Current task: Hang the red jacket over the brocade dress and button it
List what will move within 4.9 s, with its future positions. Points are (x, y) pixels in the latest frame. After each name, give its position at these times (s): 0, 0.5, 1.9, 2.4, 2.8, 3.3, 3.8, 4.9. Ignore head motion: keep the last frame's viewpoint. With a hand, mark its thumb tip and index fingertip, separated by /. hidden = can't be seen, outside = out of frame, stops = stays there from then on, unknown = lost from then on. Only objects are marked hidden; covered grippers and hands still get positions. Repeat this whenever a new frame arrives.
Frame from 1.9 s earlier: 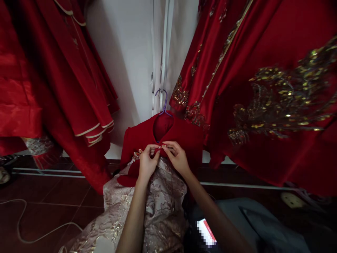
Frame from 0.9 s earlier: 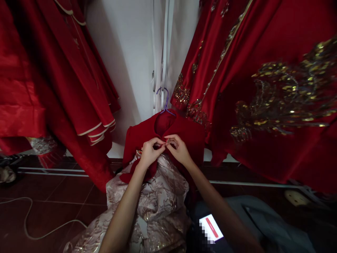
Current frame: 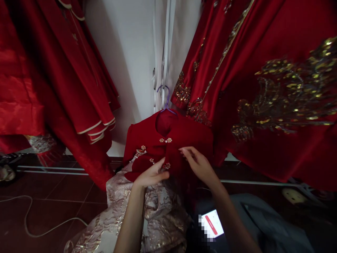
left hand: (175, 176)/(176, 159) (157, 157)/(160, 157) (147, 153)/(145, 149) (146, 152)/(146, 149) (153, 165)/(150, 157) (152, 166)/(150, 159) (148, 162)/(146, 161) (152, 166)/(148, 158)
right hand: (184, 151)/(180, 151) (160, 165)/(163, 159) (150, 150)/(151, 147) (151, 150)/(149, 147) (159, 156)/(157, 157) (166, 174)/(168, 173) (154, 160)/(157, 160) (155, 163)/(156, 162)

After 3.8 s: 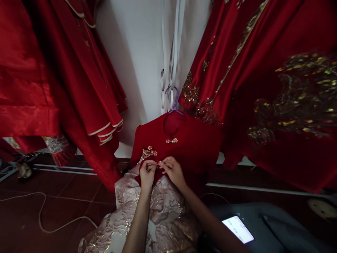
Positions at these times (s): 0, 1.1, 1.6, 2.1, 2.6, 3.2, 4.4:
left hand: (156, 165)/(154, 163) (161, 168)/(156, 160) (160, 168)/(157, 158) (158, 168)/(155, 158) (160, 168)/(158, 164) (162, 168)/(159, 166) (153, 152)/(154, 151)
right hand: (163, 162)/(165, 162) (164, 165)/(164, 165) (164, 165)/(164, 165) (165, 166)/(165, 165) (168, 166)/(167, 163) (166, 167)/(165, 164) (174, 171)/(172, 170)

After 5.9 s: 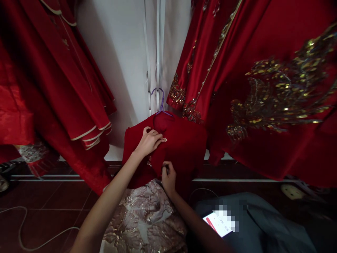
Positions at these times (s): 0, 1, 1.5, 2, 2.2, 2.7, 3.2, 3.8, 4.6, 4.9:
red jacket with flower clasps: (164, 150) (163, 133) (160, 134) (123, 173) stops
pale pink brocade dress: (145, 216) (145, 216) (145, 216) (155, 195) (155, 195) (154, 198) (155, 199) (153, 199) stops
left hand: (163, 141)/(164, 142) (137, 133)/(136, 120) (125, 134)/(128, 132) unknown
right hand: (165, 168)/(162, 167) (168, 131)/(180, 129) (190, 130)/(198, 135) (193, 128)/(192, 129) (193, 127)/(193, 128) (200, 150)/(203, 153) (202, 133)/(200, 132) (209, 130)/(208, 128) (197, 120)/(195, 120) (197, 120)/(196, 120)

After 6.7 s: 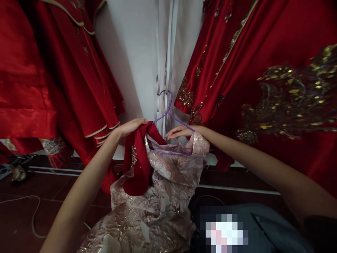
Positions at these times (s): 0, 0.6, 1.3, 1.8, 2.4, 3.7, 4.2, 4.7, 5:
red jacket with flower clasps: (139, 156) (141, 152) (158, 145) (165, 145) (166, 148) (170, 149) stops
left hand: (147, 122)/(148, 127) (148, 127)/(148, 131) (151, 130)/(150, 133) (156, 137)/(154, 134) (149, 141)/(147, 140) (163, 155)/(161, 151) (165, 154)/(165, 152) (166, 152)/(168, 151) (170, 152)/(172, 146)
right hand: (172, 141)/(171, 143) (181, 129)/(178, 125) (218, 135)/(220, 131) (194, 126)/(194, 134) (178, 147)/(181, 145) (170, 151)/(170, 148) (169, 152)/(168, 148) (169, 151)/(168, 144) (171, 155)/(171, 142)

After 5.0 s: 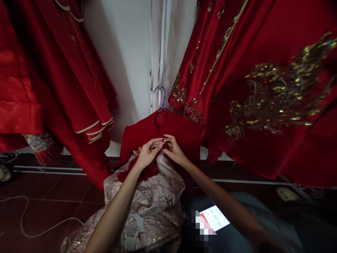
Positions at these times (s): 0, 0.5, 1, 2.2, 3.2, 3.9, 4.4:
red jacket with flower clasps: (162, 141) (164, 142) (164, 147) (164, 144) stops
left hand: (163, 146)/(165, 141) (162, 161)/(164, 156) (159, 161)/(158, 160) (143, 153)/(143, 149) (149, 163)/(155, 157) (151, 162)/(151, 160) (151, 162)/(150, 159)
right hand: (164, 149)/(164, 137) (193, 147)/(189, 148) (170, 157)/(172, 148) (148, 151)/(148, 145) (161, 172)/(163, 168) (166, 152)/(167, 148) (153, 159)/(154, 153)

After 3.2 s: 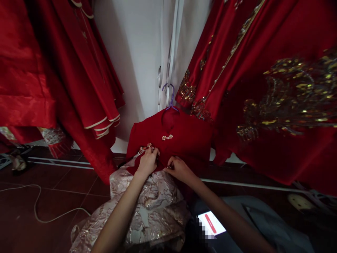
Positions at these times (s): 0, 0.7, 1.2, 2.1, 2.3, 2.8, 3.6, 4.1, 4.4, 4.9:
left hand: (154, 161)/(160, 155) (156, 160)/(156, 158) (156, 160)/(155, 157) (156, 161)/(156, 159) (156, 161)/(156, 159) (140, 158)/(140, 156) (154, 164)/(156, 160) (155, 163)/(158, 159) (155, 161)/(157, 160) (158, 160)/(155, 157)
right hand: (166, 170)/(168, 167) (171, 151)/(173, 147) (158, 157)/(160, 151) (159, 158)/(158, 153) (160, 158)/(158, 153) (197, 193)/(191, 184) (192, 176)/(188, 179) (162, 162)/(162, 160) stops

